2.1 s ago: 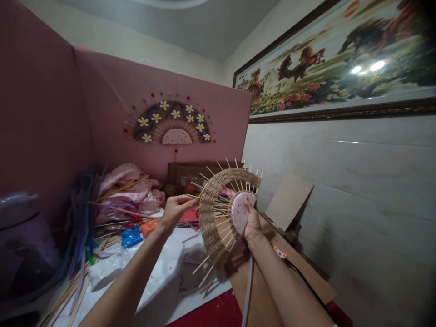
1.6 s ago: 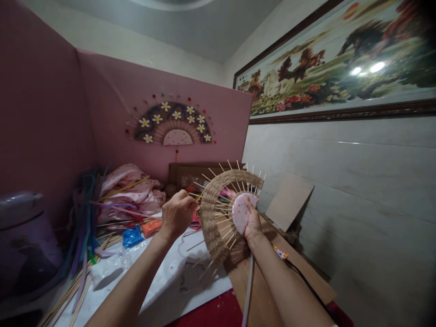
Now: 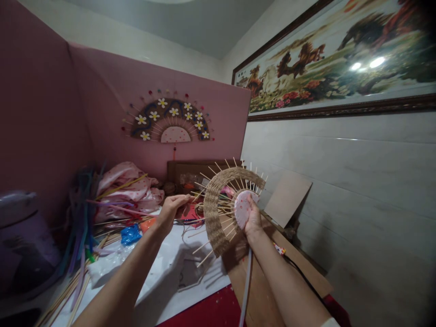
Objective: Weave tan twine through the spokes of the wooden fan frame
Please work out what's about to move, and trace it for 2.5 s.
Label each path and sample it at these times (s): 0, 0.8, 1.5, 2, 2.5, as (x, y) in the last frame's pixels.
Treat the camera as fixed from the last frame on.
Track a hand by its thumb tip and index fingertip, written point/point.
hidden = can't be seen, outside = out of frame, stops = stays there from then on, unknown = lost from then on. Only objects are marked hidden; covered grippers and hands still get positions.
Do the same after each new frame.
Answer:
left hand: (192, 196)/(198, 200) (198, 207)/(201, 204) (201, 207)/(202, 207) (201, 209)/(203, 210) (203, 210)/(205, 214)

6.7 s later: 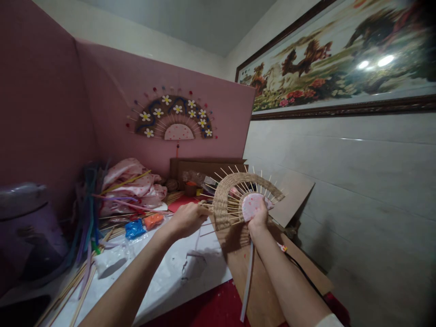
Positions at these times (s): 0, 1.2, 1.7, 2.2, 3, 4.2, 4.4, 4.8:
ball of tan twine: hidden hidden (203, 206) (203, 206) (203, 206) (203, 206) (188, 212) (199, 205)

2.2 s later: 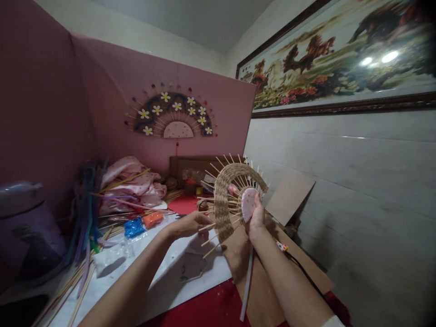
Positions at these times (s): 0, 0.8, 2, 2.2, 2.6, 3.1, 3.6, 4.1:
ball of tan twine: (202, 206) (202, 206) (202, 206) (188, 210) (198, 204) (193, 208) stops
left hand: (215, 228)/(210, 240) (184, 216)/(186, 208) (182, 216)/(183, 220) (183, 206)/(183, 208) (177, 190)/(175, 193) (128, 184)/(133, 185) (183, 199)/(184, 191) unknown

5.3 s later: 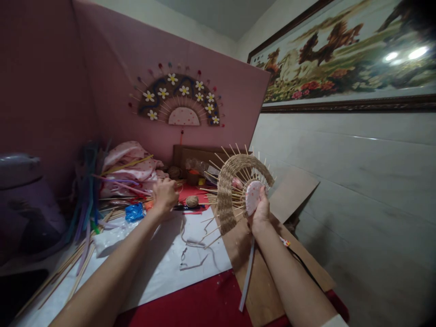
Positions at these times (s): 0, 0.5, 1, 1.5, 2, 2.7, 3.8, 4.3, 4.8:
left hand: (175, 187)/(177, 187) (188, 204)/(199, 195) (191, 196)/(194, 193) (194, 200)/(199, 198) (191, 200)/(194, 199) (187, 200)/(194, 197) (187, 200)/(188, 199) (186, 197)/(182, 197) (190, 197)/(190, 195)

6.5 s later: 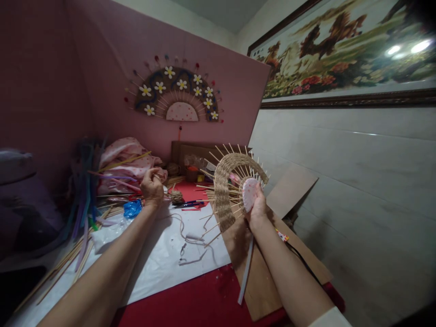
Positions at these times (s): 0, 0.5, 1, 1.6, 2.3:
left hand: (155, 175)/(159, 171) (155, 181)/(161, 173) (158, 174)/(162, 170) (161, 168)/(168, 172) (176, 196)/(179, 195)

